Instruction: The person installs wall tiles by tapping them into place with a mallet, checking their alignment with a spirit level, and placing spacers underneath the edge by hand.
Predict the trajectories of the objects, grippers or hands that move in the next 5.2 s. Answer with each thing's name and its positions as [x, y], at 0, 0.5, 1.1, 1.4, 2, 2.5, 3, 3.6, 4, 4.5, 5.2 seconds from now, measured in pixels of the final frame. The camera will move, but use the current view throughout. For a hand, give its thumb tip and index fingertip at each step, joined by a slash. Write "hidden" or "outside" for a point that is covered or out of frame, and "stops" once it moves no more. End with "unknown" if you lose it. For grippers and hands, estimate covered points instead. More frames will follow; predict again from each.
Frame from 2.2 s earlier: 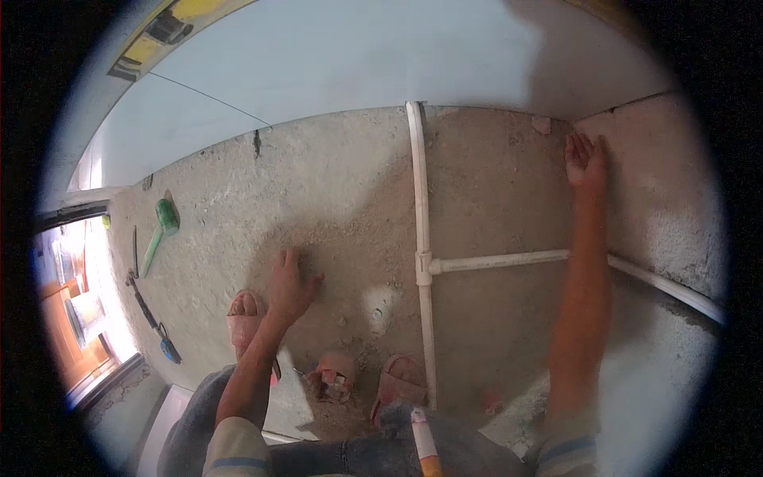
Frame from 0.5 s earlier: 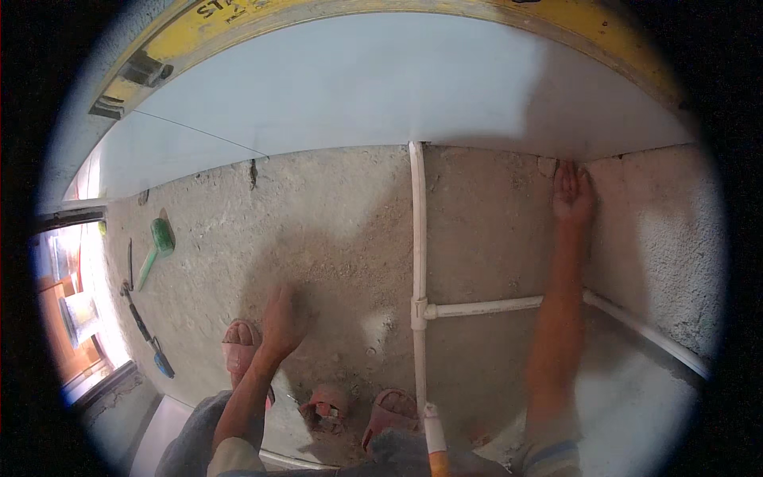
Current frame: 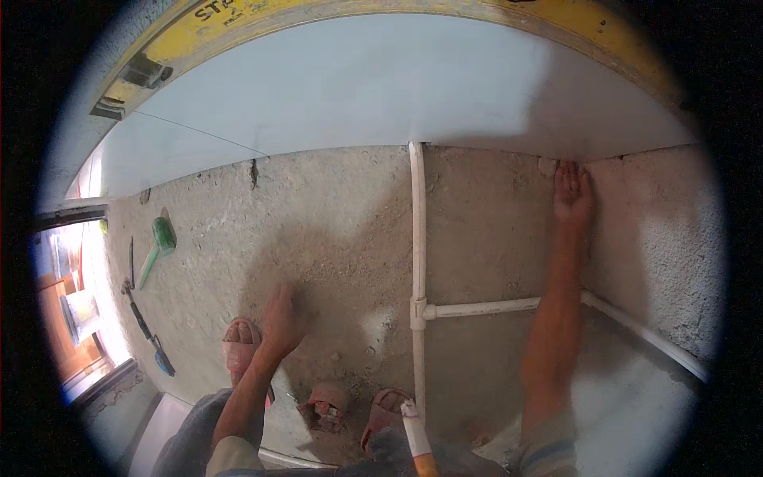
left hand: [312, 313]/[294, 290] [312, 310]/[296, 289] [411, 276]/[402, 257] [371, 236]/[362, 229] [328, 140]/[360, 139] [350, 145]/[372, 153] [485, 211]/[475, 198] [512, 207]/[522, 181] stops

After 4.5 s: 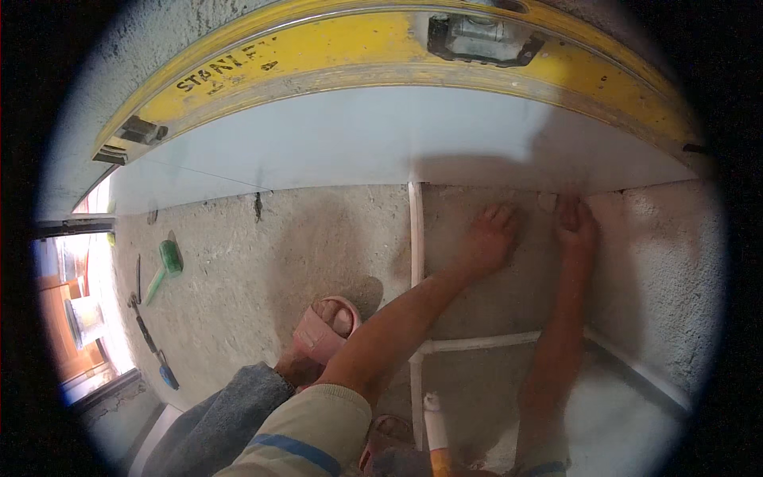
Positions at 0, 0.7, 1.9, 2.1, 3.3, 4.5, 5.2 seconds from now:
left hand: [511, 241]/[521, 213] [512, 242]/[519, 216] [507, 241]/[514, 213] [509, 236]/[516, 211] [534, 211]/[525, 195] [532, 211]/[522, 193] [509, 230]/[509, 204]

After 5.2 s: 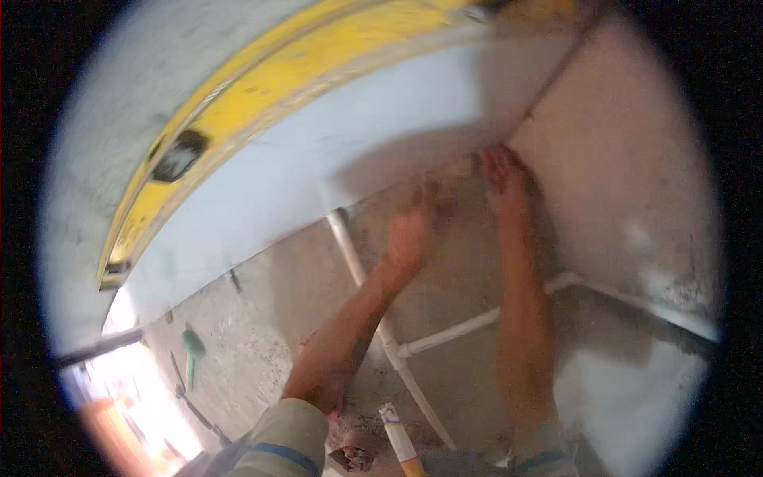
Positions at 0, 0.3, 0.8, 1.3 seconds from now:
left hand: [440, 213]/[428, 189] [347, 341]/[348, 321] [309, 347]/[295, 323] [308, 342]/[297, 319]
right hand: [508, 154]/[498, 149] [514, 151]/[505, 146] [522, 150]/[514, 146] [522, 148]/[508, 142]

